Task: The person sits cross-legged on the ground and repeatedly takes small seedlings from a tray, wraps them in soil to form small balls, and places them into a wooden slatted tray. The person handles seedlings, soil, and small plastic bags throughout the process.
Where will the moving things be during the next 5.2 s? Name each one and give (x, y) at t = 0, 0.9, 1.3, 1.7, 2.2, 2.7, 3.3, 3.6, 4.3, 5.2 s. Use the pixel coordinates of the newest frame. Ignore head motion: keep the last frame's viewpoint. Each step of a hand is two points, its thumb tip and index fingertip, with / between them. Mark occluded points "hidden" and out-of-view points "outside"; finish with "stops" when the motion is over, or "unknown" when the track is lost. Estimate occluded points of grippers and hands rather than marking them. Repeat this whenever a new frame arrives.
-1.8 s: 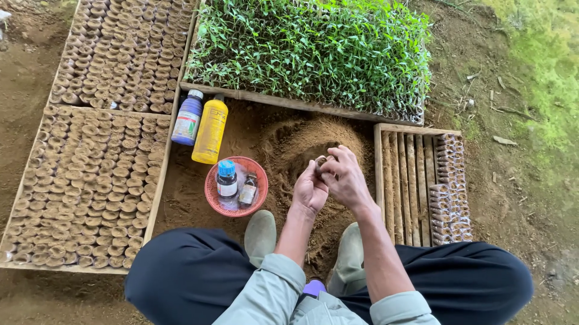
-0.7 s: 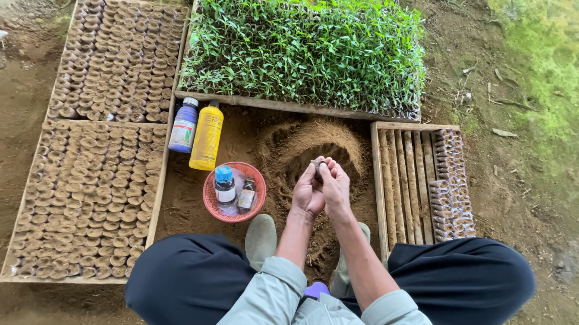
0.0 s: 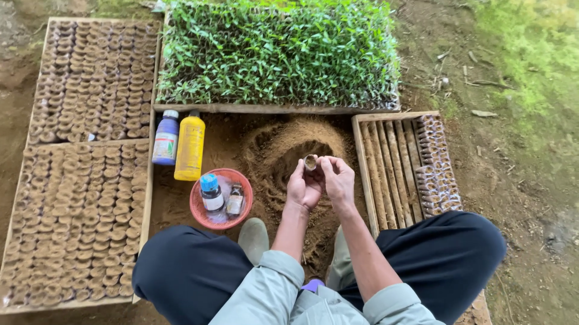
small plastic soil bag: (310, 163) (330, 166) (366, 159) (407, 153) (432, 152) (419, 171) (419, 170) (429, 161) hidden hidden
left hand: (299, 159)/(313, 156) (317, 156)/(331, 162) (357, 149)/(364, 158) (396, 145)/(400, 152) (412, 152)/(411, 157) (416, 168)/(418, 162) (410, 173)/(419, 166) (410, 164)/(412, 157) (300, 195)/(296, 204) (257, 206)/(259, 203)
right hand: (321, 157)/(319, 159) (347, 145)/(348, 141) (453, 121)/(454, 111) (426, 148)/(425, 138) (433, 153)/(431, 150) (423, 172)/(422, 171) (425, 170)/(422, 171) (422, 169)/(419, 169) (339, 153)/(338, 150) (216, 194)/(225, 189)

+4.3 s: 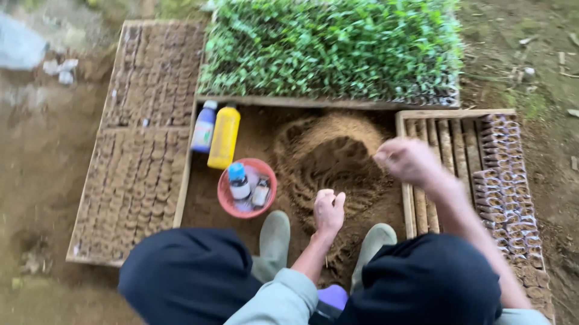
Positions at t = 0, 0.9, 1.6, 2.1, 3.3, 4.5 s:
small plastic soil bag: hidden hidden hidden (257, 190) (324, 178) (329, 186)
left hand: (343, 196)/(339, 204) (301, 201)/(304, 199) (299, 204)/(301, 203) (297, 204)/(298, 203) (318, 181)/(310, 173) (323, 184)/(316, 173)
right hand: (380, 156)/(381, 152) (265, 187)/(274, 183) (261, 190)/(263, 186) (261, 189)/(260, 186) (333, 183)/(335, 180) (340, 173)/(340, 185)

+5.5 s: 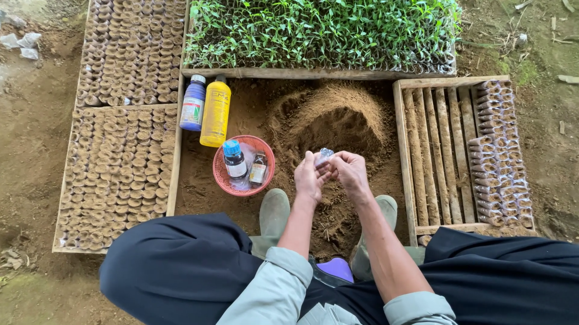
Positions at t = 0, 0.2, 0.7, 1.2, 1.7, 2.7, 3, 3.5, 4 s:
small plastic soil bag: (323, 158) (322, 162) (321, 161) (327, 157) (324, 159) (310, 159) (305, 156) (309, 155) (316, 154)
left hand: (306, 150)/(319, 154) (315, 152)/(319, 158) (315, 152)/(318, 156) (315, 161)/(316, 154) (323, 168)/(323, 154) (306, 161)/(307, 163) (303, 159)/(304, 161) (305, 157)/(307, 159) (314, 157)/(316, 160)
right hand: (331, 160)/(329, 162) (327, 164)/(324, 166) (323, 164)/(324, 166) (331, 163)/(331, 166) (327, 164)/(326, 166) (327, 150)/(328, 146) (315, 154)/(311, 141) (329, 161)/(329, 156) (325, 150)/(319, 147)

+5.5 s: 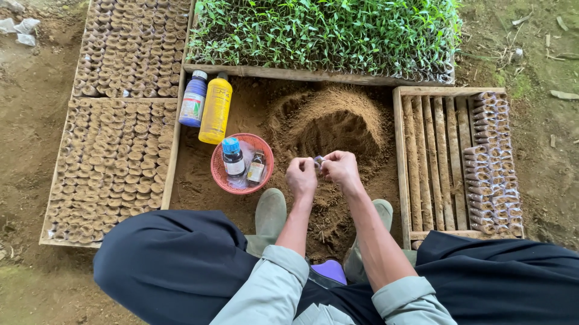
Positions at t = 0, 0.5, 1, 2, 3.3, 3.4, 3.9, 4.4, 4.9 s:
small plastic soil bag: (318, 164) (319, 170) (313, 169) (302, 166) (308, 167) (309, 168) (314, 168) (301, 162) (300, 159)
left hand: (313, 161)/(313, 163) (310, 160)/(313, 157) (302, 161)/(306, 156) (290, 159)/(295, 154) (300, 158)/(303, 155) (300, 158)/(303, 155) (307, 161)/(314, 165) (293, 158)/(297, 153) (289, 154)/(295, 150)
right hand: (323, 166)/(321, 162) (324, 166)/(325, 163) (316, 168)/(324, 161) (327, 174)/(328, 170) (317, 172)/(311, 165) (313, 173)/(311, 170) (311, 169)/(310, 166) (324, 176)/(334, 178) (314, 186)/(316, 183)

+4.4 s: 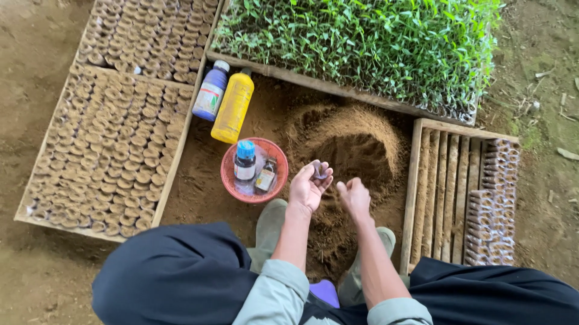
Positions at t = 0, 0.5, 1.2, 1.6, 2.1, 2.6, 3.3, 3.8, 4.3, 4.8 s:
small plastic soil bag: (318, 171) (319, 167) (331, 175) (332, 175) (336, 176) (334, 176) (315, 170) (312, 167) (317, 164) (325, 169)
left hand: (310, 165)/(316, 161) (308, 160)/(315, 157) (323, 165)/(327, 162) (327, 167)/(330, 165) (329, 167)/(332, 166) (327, 167)/(329, 166) (304, 161)/(312, 158) (300, 159)/(312, 157) (303, 158)/(318, 154) (313, 161)/(324, 157)
right hand: (335, 187)/(344, 191) (320, 195)/(322, 192) (353, 171)/(349, 170) (344, 177)/(339, 171) (348, 181)/(339, 172) (339, 185)/(337, 181) (338, 183)/(341, 177) (314, 182)/(316, 170) (338, 181)/(337, 178) (342, 169)/(337, 163)

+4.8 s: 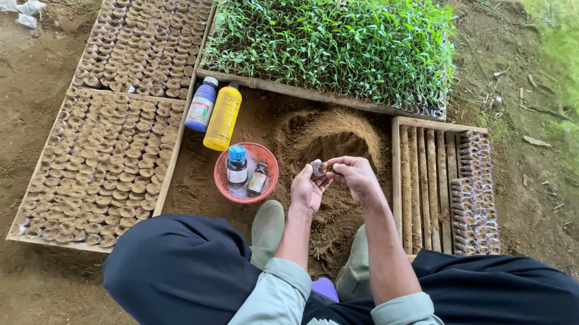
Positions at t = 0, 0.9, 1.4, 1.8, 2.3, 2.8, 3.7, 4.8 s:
left hand: (307, 163)/(317, 159) (308, 164)/(318, 161) (309, 166)/(319, 165) (307, 163)/(318, 162) (300, 161)/(310, 157) (301, 160)/(309, 153) (310, 160)/(317, 154) (296, 167)/(304, 163)
right hand: (335, 166)/(330, 161) (325, 178)/(322, 170) (325, 173)/(324, 169) (321, 165)/(330, 155) (307, 204)/(317, 196) (332, 181)/(334, 176) (326, 157)/(325, 152) (316, 201)/(318, 196)

